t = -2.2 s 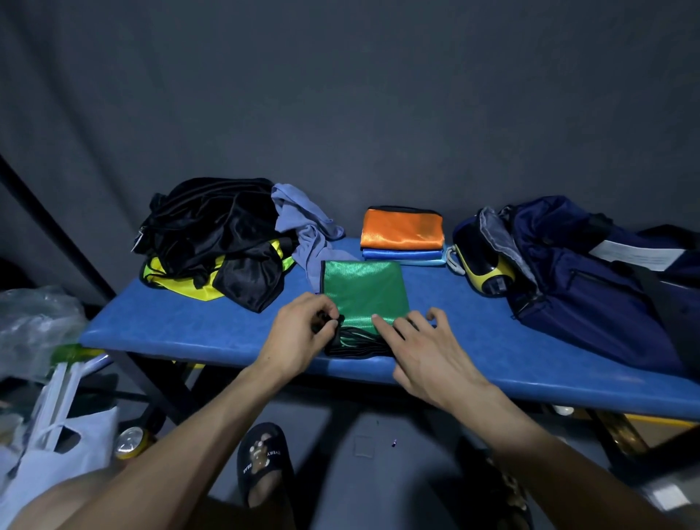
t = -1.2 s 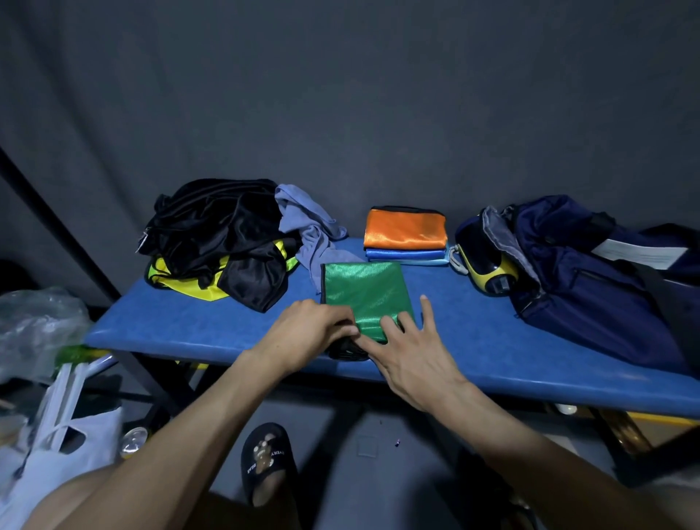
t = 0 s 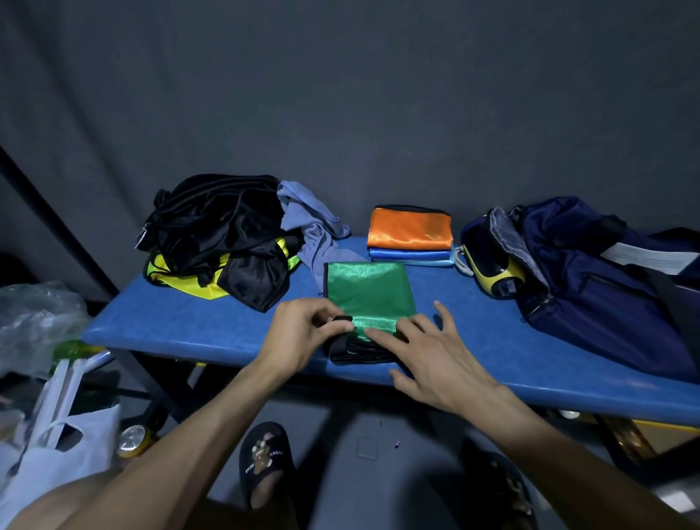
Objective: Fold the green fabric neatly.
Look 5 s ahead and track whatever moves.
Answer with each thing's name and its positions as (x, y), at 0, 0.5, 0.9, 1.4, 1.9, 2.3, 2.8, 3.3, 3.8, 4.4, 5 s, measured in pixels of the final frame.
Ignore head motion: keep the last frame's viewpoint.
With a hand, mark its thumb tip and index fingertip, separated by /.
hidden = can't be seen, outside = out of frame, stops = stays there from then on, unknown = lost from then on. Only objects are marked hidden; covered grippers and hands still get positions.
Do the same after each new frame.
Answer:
green satin fabric: (370, 309) (370, 309) (369, 309) (369, 308) (370, 309) (378, 327) (381, 325) (375, 323) stops
left hand: (353, 325)/(345, 322) (365, 326)/(346, 338) (354, 322)/(338, 333) (358, 321)/(341, 328) (348, 371)/(343, 324) (352, 333)/(334, 349) (351, 296)/(326, 324) (349, 289)/(328, 299) (347, 280)/(328, 300) (339, 290)/(338, 293) (338, 281)/(349, 280)
right hand: (394, 372)/(374, 325) (391, 365)/(364, 332) (395, 365)/(364, 327) (388, 364)/(373, 316) (416, 353)/(397, 331) (421, 329)/(412, 332) (417, 297)/(431, 311) (412, 293)/(418, 309) stops

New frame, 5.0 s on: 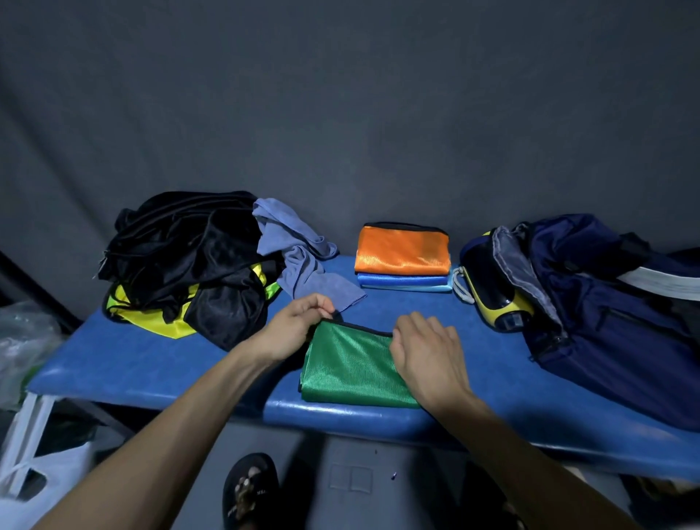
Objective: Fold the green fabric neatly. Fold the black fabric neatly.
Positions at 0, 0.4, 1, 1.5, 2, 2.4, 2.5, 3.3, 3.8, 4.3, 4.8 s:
green satin fabric: (361, 365) (367, 369) (366, 374) (383, 313) (408, 229) (403, 226) (401, 225) (406, 226) (398, 233) stops
black satin fabric: (188, 258) (188, 258) (188, 258) (188, 258) (188, 258) (188, 258) (188, 258) (188, 258) (188, 258) (188, 258) (204, 260)
left hand: (320, 315)/(331, 316) (352, 326)/(359, 315) (340, 342)/(352, 326) (354, 282)/(343, 302) (385, 210)/(391, 222) (382, 208)/(376, 200) (374, 213)/(365, 210) (388, 219)/(386, 218) (401, 245)/(383, 226) (358, 234)/(360, 218) (190, 279)/(189, 262)
right hand: (400, 331)/(406, 345) (400, 329)/(405, 342) (385, 320)/(393, 324) (405, 276)/(413, 275) (436, 235)/(441, 209) (413, 245)/(419, 226) (413, 244)/(419, 226) (418, 238)/(421, 223) (411, 242)/(419, 227) (403, 243)/(409, 223) (379, 283)/(370, 278)

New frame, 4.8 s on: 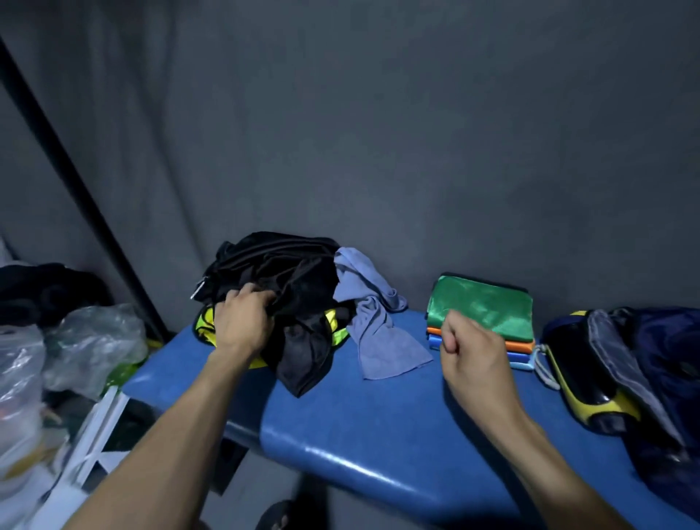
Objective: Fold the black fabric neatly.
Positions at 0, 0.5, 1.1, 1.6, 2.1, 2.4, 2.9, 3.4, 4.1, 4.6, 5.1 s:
black satin fabric: (284, 297) (292, 333) (384, 371) (409, 412) (413, 420) (413, 409) (427, 399) (477, 487) (442, 429) (431, 457) (421, 456)
lavender-blue cloth: (372, 315) (372, 315) (372, 315) (372, 315) (396, 318) (403, 298) (453, 379) stops
left hand: (271, 314)/(273, 297) (327, 287)/(341, 282) (349, 307)/(344, 308) (393, 404)/(398, 339) (388, 328)/(386, 293) (376, 287)/(380, 280) (427, 316)/(428, 304) (375, 399)/(378, 379) (382, 339)/(403, 319) (376, 318)/(367, 295) (326, 368)/(301, 365)
right hand: (459, 352)/(454, 348) (350, 400)/(364, 345) (505, 330)/(509, 315) (502, 323)/(469, 324) (484, 322)/(452, 331) (478, 314)/(446, 321) (535, 285)/(491, 293) (663, 327)/(601, 322) (589, 316)/(591, 302) (555, 351)/(542, 302) (514, 324)/(507, 304)

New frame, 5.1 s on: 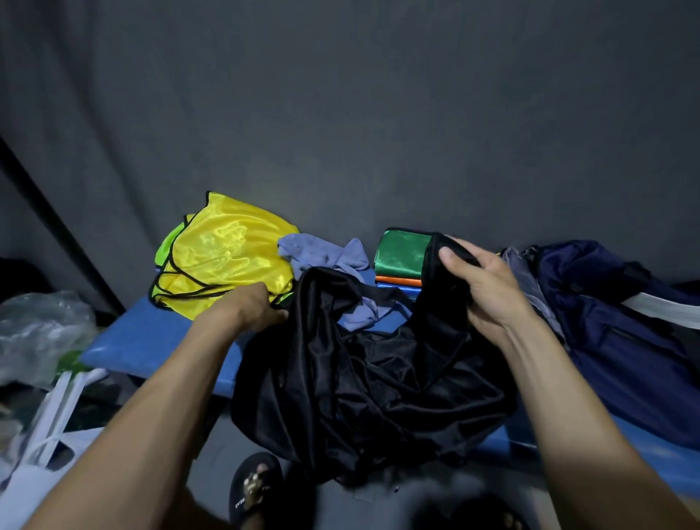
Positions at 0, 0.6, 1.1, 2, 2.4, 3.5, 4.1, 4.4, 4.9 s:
black satin fabric: (372, 377) (378, 368) (383, 355) (299, 529) (312, 494) (379, 296) (344, 317) (370, 309) (312, 319)
left hand: (285, 317)/(261, 316) (282, 219)/(271, 213) outside/(333, 29) (405, 140)/(294, 94) (391, 143)/(337, 106) (336, 154)/(305, 160) (324, 272)/(328, 258) (407, 134)/(387, 168) (374, 140)/(332, 170)
right hand: (438, 255)/(433, 240) (435, 252)/(444, 261) outside (568, 103)/(486, 90) (498, 248)/(551, 235) (454, 104)/(511, 74) (435, 111)/(475, 75) (396, 111)/(402, 85) (431, 136)/(456, 92)

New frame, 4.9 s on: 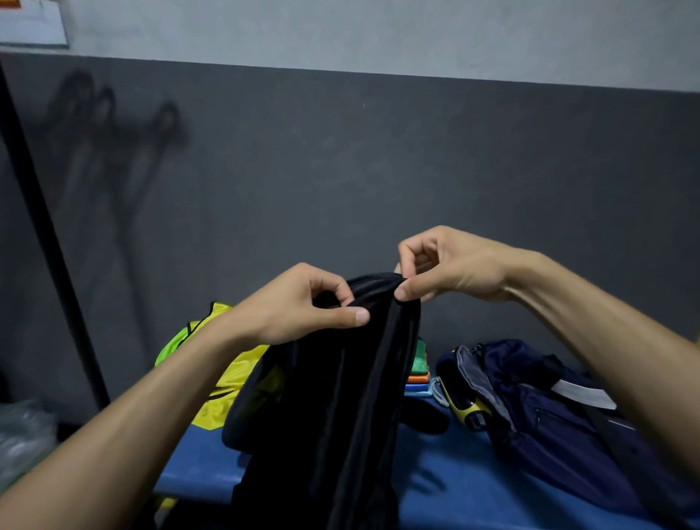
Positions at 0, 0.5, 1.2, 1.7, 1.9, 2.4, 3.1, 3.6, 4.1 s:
black satin fabric: (339, 410) (358, 409) (397, 420) (403, 408) (406, 409) (397, 403) (376, 402) (377, 396) (400, 389)
left hand: (373, 310)/(348, 319) (367, 322)/(349, 321) (380, 383)/(346, 389) (376, 352)/(357, 371) (359, 364)/(310, 374) (268, 278)/(269, 287) (264, 221)/(273, 228) (277, 230)/(295, 238) (281, 250)/(279, 236)
right hand: (399, 301)/(410, 284) (392, 266)/(380, 250) (398, 259)/(377, 251) (423, 228)/(410, 224) (466, 218)/(458, 216) (537, 233)/(535, 224) (546, 315)/(536, 306) (533, 326)/(532, 327) (547, 263)/(541, 264)

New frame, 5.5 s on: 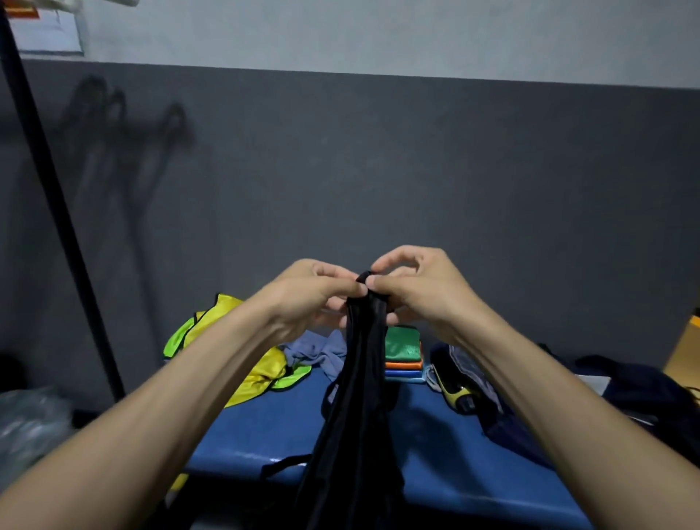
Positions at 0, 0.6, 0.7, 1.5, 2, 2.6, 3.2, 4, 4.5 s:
black satin fabric: (359, 415) (364, 425) (362, 429) (414, 387) (384, 407) (374, 413) (363, 413) (361, 411) (352, 412)
left hand: (364, 293)/(365, 290) (347, 279)/(369, 276) (350, 281)/(370, 276) (363, 335)/(360, 335) (358, 363)/(343, 349) (375, 322)/(367, 326) (314, 345)/(298, 338) (321, 313)/(301, 307) (304, 319)/(300, 320)
right hand: (368, 285)/(373, 276) (355, 297)/(361, 276) (372, 296)/(366, 280) (429, 257)/(410, 242) (422, 278)/(414, 265) (393, 294)/(393, 282) (402, 309)/(408, 302) (394, 293)/(391, 287) (393, 300)/(389, 295)

